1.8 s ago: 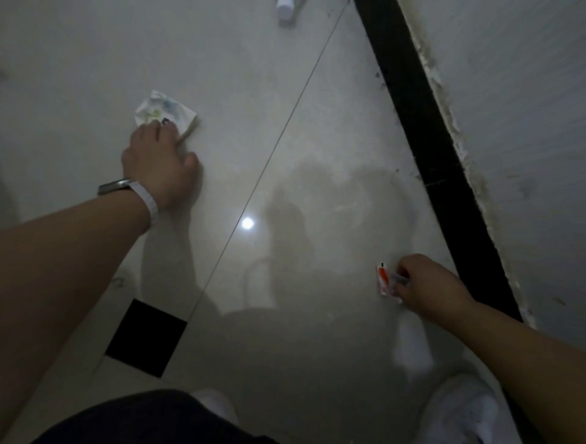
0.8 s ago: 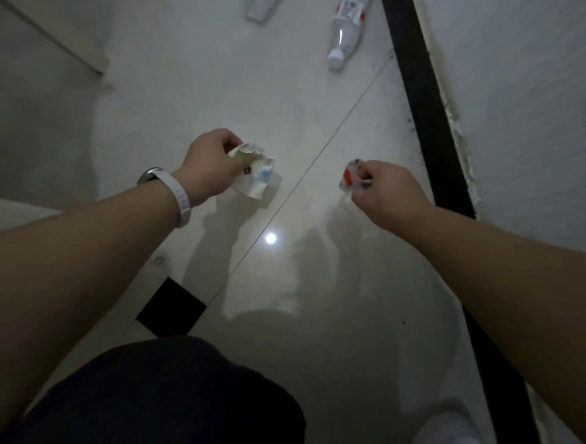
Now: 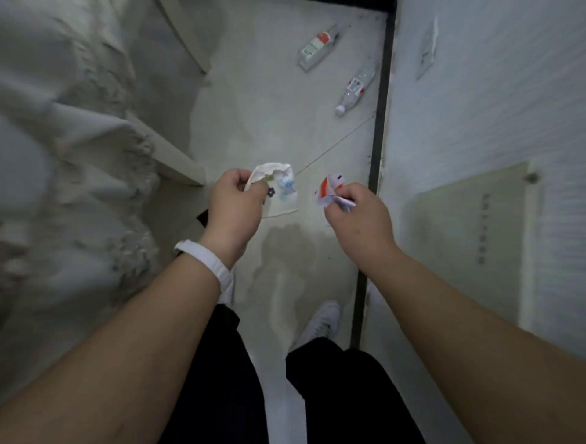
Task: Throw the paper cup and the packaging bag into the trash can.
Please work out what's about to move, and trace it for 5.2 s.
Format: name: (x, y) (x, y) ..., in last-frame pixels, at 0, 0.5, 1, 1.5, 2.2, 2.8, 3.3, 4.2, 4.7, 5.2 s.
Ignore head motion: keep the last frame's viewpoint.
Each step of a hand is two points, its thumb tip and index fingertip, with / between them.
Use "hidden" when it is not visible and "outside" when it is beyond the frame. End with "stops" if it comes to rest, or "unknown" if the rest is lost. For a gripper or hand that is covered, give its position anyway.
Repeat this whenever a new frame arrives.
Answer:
small red and white packaging bag: (331, 192) (255, 161) hidden hidden hidden hidden hidden hidden hidden hidden
right hand: (330, 199)/(333, 205) (234, 201)/(260, 211) unknown

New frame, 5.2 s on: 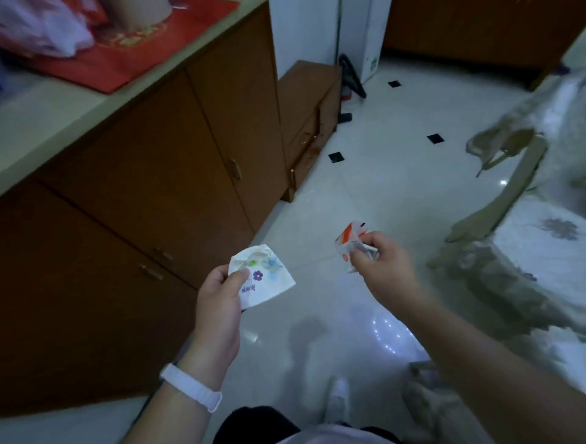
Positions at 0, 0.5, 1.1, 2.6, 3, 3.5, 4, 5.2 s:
flattened white paper cup with flower print: (261, 276) (266, 164) (345, 108) (471, 13) outside outside outside outside
small red and white packaging bag: (353, 242) (332, 153) (405, 115) (521, 8) outside outside outside outside
left hand: (248, 271)/(249, 268) (259, 160)/(259, 157) (339, 103)/(341, 100) (466, 11)/(469, 8) outside outside outside outside
right hand: (348, 249)/(352, 253) (331, 163)/(329, 164) (399, 118)/(398, 123) (516, 9)/(514, 14) (561, 0)/(558, 2) outside outside outside

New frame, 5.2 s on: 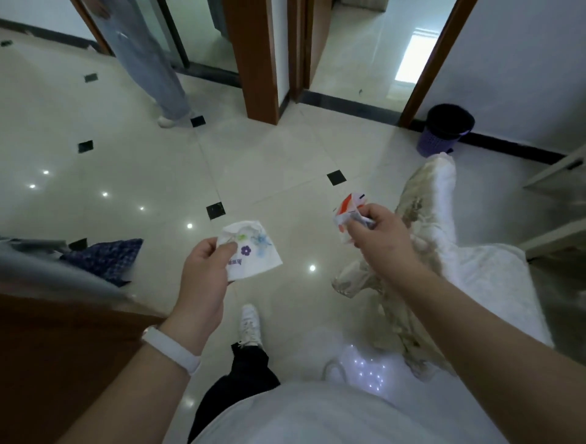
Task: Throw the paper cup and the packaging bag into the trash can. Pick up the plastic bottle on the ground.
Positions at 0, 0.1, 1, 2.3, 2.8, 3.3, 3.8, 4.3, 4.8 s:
flattened white paper cup with flower print: (249, 249) (241, 218) (313, 46) outside outside (503, 31) (461, 103) (466, 104) hidden
small red and white packaging bag: (349, 214) (341, 188) (383, 68) outside (539, 12) (518, 47) (464, 109) (464, 107) hidden
left hand: (234, 244)/(235, 242) (228, 215)/(229, 211) (306, 40)/(308, 36) outside outside (502, 27)/(504, 27) (463, 98)/(462, 100) (460, 100)/(463, 101) (521, 53)/(525, 59)
right hand: (348, 218)/(353, 230) (337, 192)/(339, 205) (380, 60)/(377, 71) outside (535, 11)/(534, 13) (515, 49)/(515, 49) (463, 109)/(460, 112) (465, 113)/(466, 118) (524, 66)/(523, 80)

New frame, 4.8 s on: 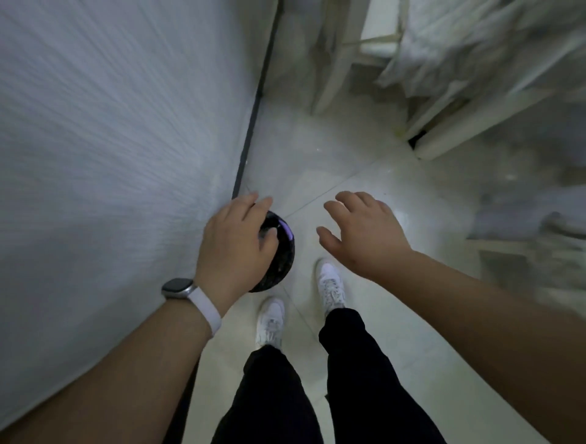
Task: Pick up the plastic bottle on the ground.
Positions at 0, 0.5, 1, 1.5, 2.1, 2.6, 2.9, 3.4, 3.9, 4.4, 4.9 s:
left hand: (272, 228)/(265, 201) (497, 371)/(495, 290) unknown
right hand: (324, 228)/(335, 215) outside unknown

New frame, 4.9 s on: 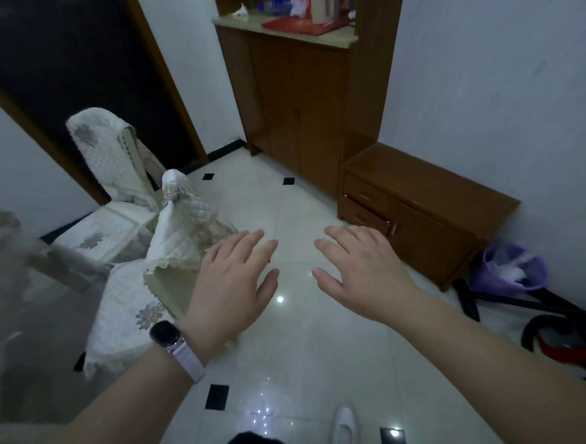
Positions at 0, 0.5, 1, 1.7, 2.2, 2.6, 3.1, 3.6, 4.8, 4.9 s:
left hand: (271, 269)/(268, 244) (274, 190)/(272, 176) (246, 124)/(244, 115) (228, 86)/(224, 80) (204, 73)/(198, 69) (173, 73)/(168, 70) (144, 75)/(139, 73) (120, 61)/(113, 60) (14, 98)/(3, 100) (6, 100)/outside
right hand: (319, 268)/(325, 247) (316, 185)/(321, 176) (270, 118)/(275, 112) (247, 79)/(247, 79) (224, 69)/(224, 71) (186, 64)/(188, 66) (159, 65)/(160, 67) (135, 56)/(133, 57) (24, 88)/(20, 92) (13, 89)/(9, 94)

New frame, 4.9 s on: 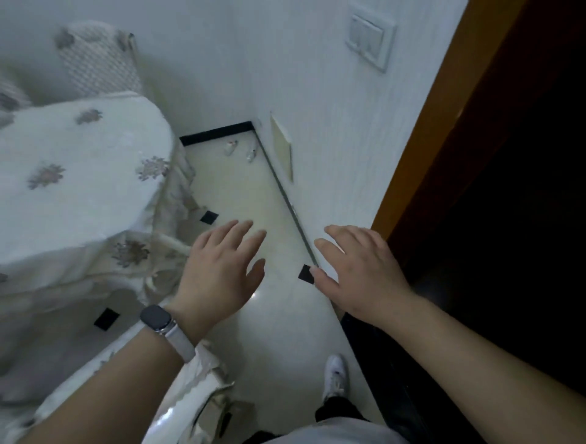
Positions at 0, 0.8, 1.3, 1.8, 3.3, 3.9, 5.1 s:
left hand: (258, 263)/(255, 236) (237, 167)/(231, 157) (188, 115)/(186, 109) (183, 85)/(181, 81) (196, 47)/(196, 49) (213, 83)/(212, 87) (236, 145)/(232, 141)
right hand: (320, 268)/(326, 247) (277, 160)/(280, 154) (223, 108)/(230, 105) (217, 77)/(223, 77) (214, 44)/(220, 50) (228, 81)/(233, 82) (248, 149)/(256, 147)

